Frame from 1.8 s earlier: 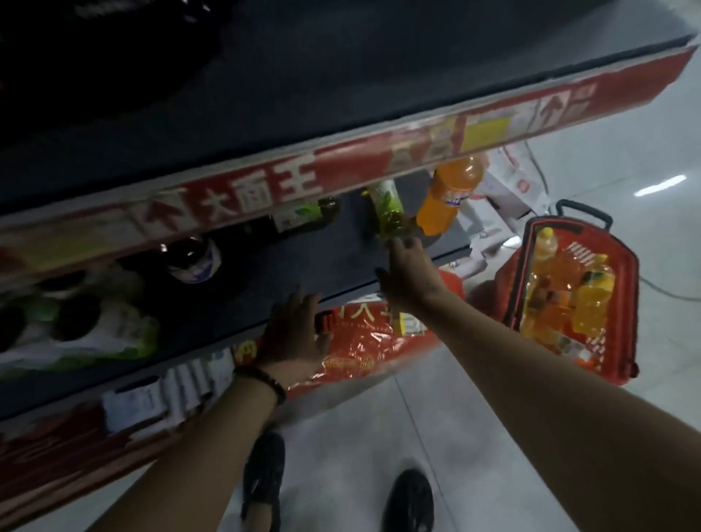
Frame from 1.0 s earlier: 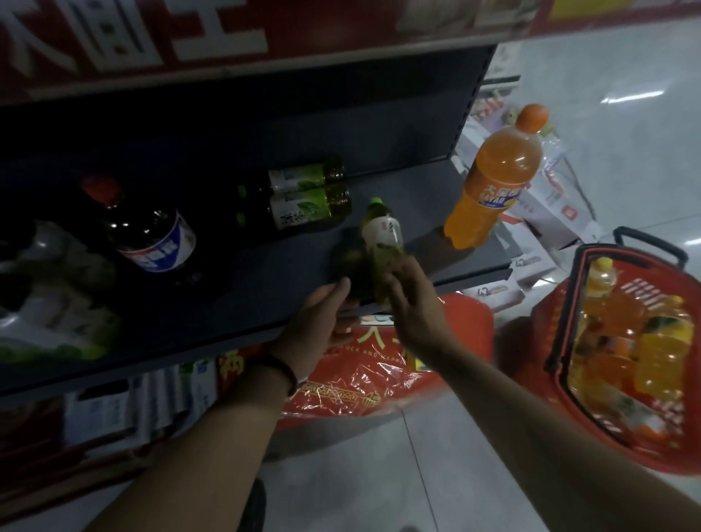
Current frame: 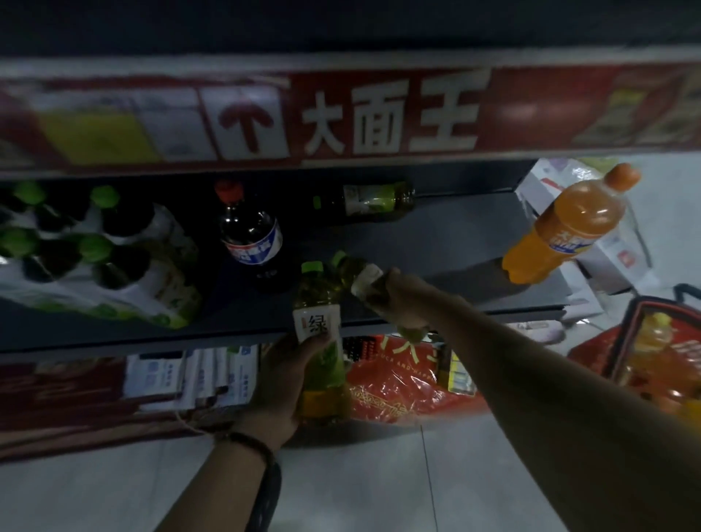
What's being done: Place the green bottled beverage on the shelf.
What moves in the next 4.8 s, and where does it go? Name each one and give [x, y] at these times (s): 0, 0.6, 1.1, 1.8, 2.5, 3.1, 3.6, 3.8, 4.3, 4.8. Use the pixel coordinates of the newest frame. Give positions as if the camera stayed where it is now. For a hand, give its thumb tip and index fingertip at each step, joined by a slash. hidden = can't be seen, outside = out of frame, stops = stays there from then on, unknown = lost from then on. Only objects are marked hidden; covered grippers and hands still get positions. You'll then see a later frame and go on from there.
small green tea bottle: [320, 342] hidden hidden hidden hidden hidden hidden hidden outside outside

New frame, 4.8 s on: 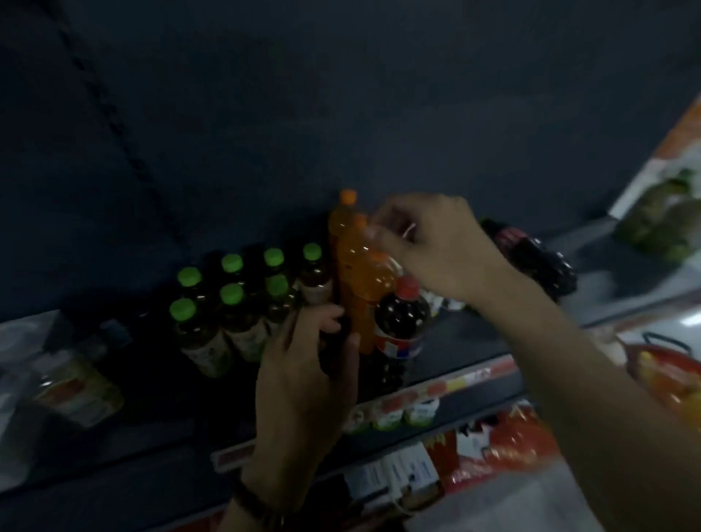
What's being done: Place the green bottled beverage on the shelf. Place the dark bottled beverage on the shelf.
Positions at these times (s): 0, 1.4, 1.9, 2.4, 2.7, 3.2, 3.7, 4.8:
small green tea bottle: hidden [491, 326] [506, 342] [625, 396] [667, 356] [553, 323] [332, 303] [327, 314]
left hand: [349, 335]/[340, 319] [498, 358]/[484, 336] [503, 362]/[486, 348] [647, 414]/[602, 379] [680, 368]/[627, 345] [533, 374]/[498, 327] [351, 350]/[320, 308] [379, 364]/[336, 325]
right hand: [369, 227]/[373, 229] [525, 385]/[522, 365] [537, 380]/[534, 364] [618, 419]/[596, 389] [672, 394]/[647, 363] [567, 327]/[539, 280] [312, 265]/[326, 255] [306, 278]/[324, 274]

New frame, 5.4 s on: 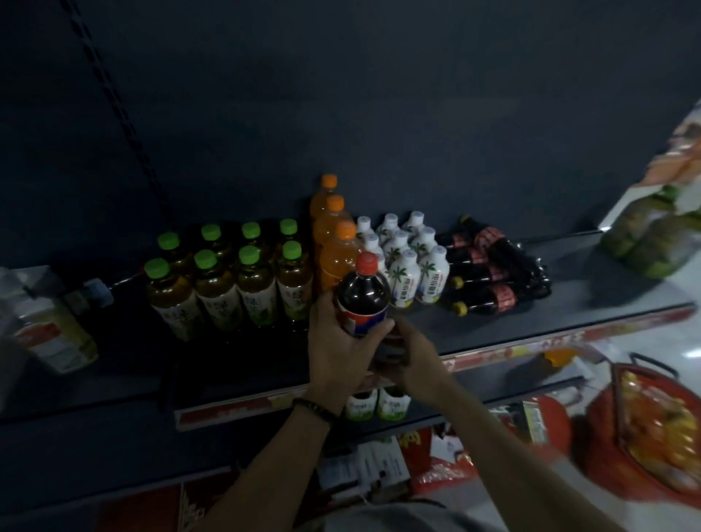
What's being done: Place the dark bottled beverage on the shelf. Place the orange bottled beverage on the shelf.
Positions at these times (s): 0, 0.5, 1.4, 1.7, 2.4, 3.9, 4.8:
large dark cola bottle with red cap: [364, 313] [398, 327] [578, 393] [527, 396] [475, 362] hidden hidden
large orange soda bottle: [341, 261] [341, 261] [341, 261] [341, 261] [341, 261] [341, 261] [350, 278]
left hand: [391, 321]/[346, 285] [391, 318]/[388, 289] [523, 402]/[527, 400] [476, 410]/[450, 400] [457, 382]/[431, 365] [421, 360]/[404, 342] [391, 304]/[346, 281]
right hand: [371, 362]/[372, 325] [389, 385]/[392, 340] [570, 433]/[567, 398] [522, 430]/[523, 406] [467, 382]/[471, 359] [464, 320]/[465, 321] [332, 284]/[353, 245]

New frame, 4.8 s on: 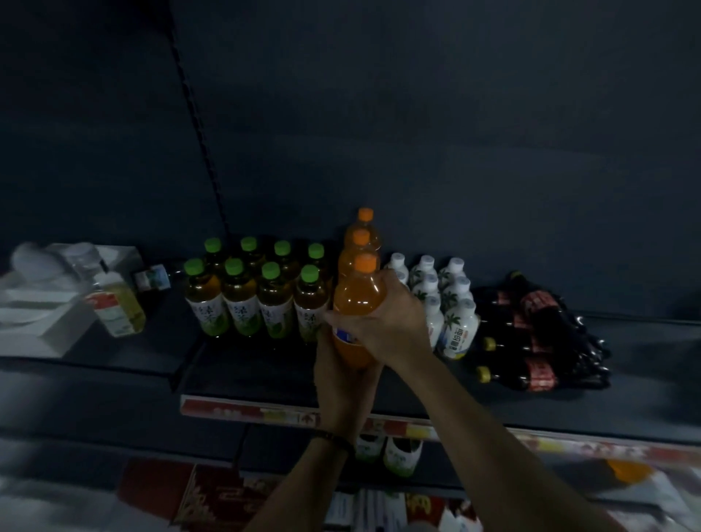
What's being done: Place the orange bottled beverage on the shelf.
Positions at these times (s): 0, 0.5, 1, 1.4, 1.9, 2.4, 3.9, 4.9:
large orange soda bottle: [357, 313] [431, 347] [653, 465] outside [601, 454] [598, 437] [687, 476] [687, 476]
large orange soda bottle: [629, 472] [629, 472] [629, 472] [629, 472] [629, 472] [646, 448] outside outside
left hand: [391, 350]/[350, 315] [451, 378]/[434, 329] outside/[664, 451] outside [641, 493]/[603, 452] [630, 475]/[605, 443] outside [355, 410]/[351, 382]
right hand: [323, 315]/[361, 281] [440, 319]/[441, 300] outside outside [667, 487]/[678, 462] [641, 473]/[649, 447] [697, 525]/[684, 509] [369, 295]/[386, 270]

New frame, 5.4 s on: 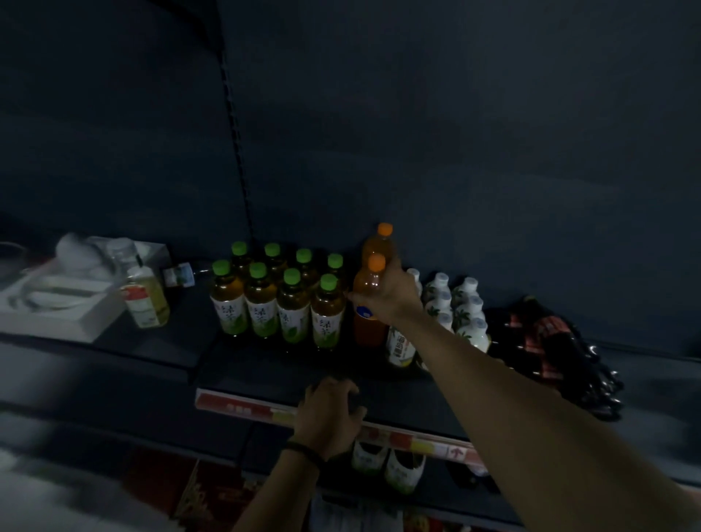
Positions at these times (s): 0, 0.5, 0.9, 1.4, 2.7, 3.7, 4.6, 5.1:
large orange soda bottle: [371, 301] [374, 306] [388, 337] [493, 413] [579, 473] [583, 469] hidden hidden
large orange soda bottle: outside outside outside outside outside [699, 512] [679, 513] [679, 513]
left hand: [365, 407]/[356, 391] [409, 342]/[364, 306] [401, 362]/[392, 320] [516, 443]/[497, 394] [609, 516]/[586, 479] [608, 512]/[591, 492] [515, 467]/[498, 446] [368, 397]/[362, 372]
right hand: [345, 293]/[384, 253] [348, 267]/[375, 271] [397, 288]/[390, 272] [536, 378]/[520, 363] [664, 522]/[694, 511] [663, 523]/[676, 514] [579, 464]/[578, 460] [397, 297]/[406, 291]

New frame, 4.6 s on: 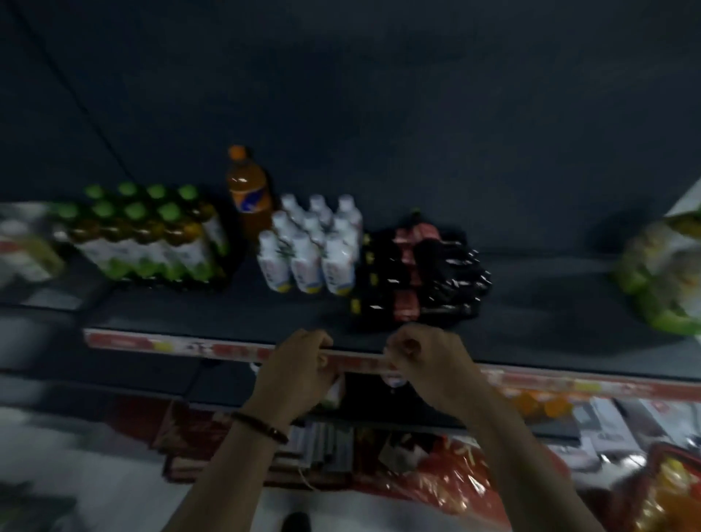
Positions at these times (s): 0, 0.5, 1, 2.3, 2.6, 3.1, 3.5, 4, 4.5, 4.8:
large orange soda bottle: [251, 197] [251, 197] [245, 202] [225, 220] [298, 272] [523, 412] [541, 434] [475, 390] [474, 375] [475, 375]
large orange soda bottle: [558, 406] [558, 406] [558, 406] [558, 406] [558, 406] [558, 406] [558, 406] [558, 406] [575, 389] [576, 388]
left hand: [341, 362]/[334, 346] [233, 319]/[235, 299] [228, 294]/[227, 286] [235, 254]/[227, 213] [311, 309]/[301, 268] [539, 465]/[526, 400] [558, 487]/[531, 430] [485, 417]/[478, 392] [485, 404]/[471, 377] [484, 403]/[470, 380]
right hand: [387, 351]/[391, 349] [237, 219]/[249, 212] [220, 199]/[246, 165] [194, 176]/[227, 159] [299, 241]/[316, 215] [562, 405]/[560, 376] [568, 453]/[567, 410] [557, 410]/[590, 399] [557, 400]/[583, 383] [557, 400]/[576, 388]

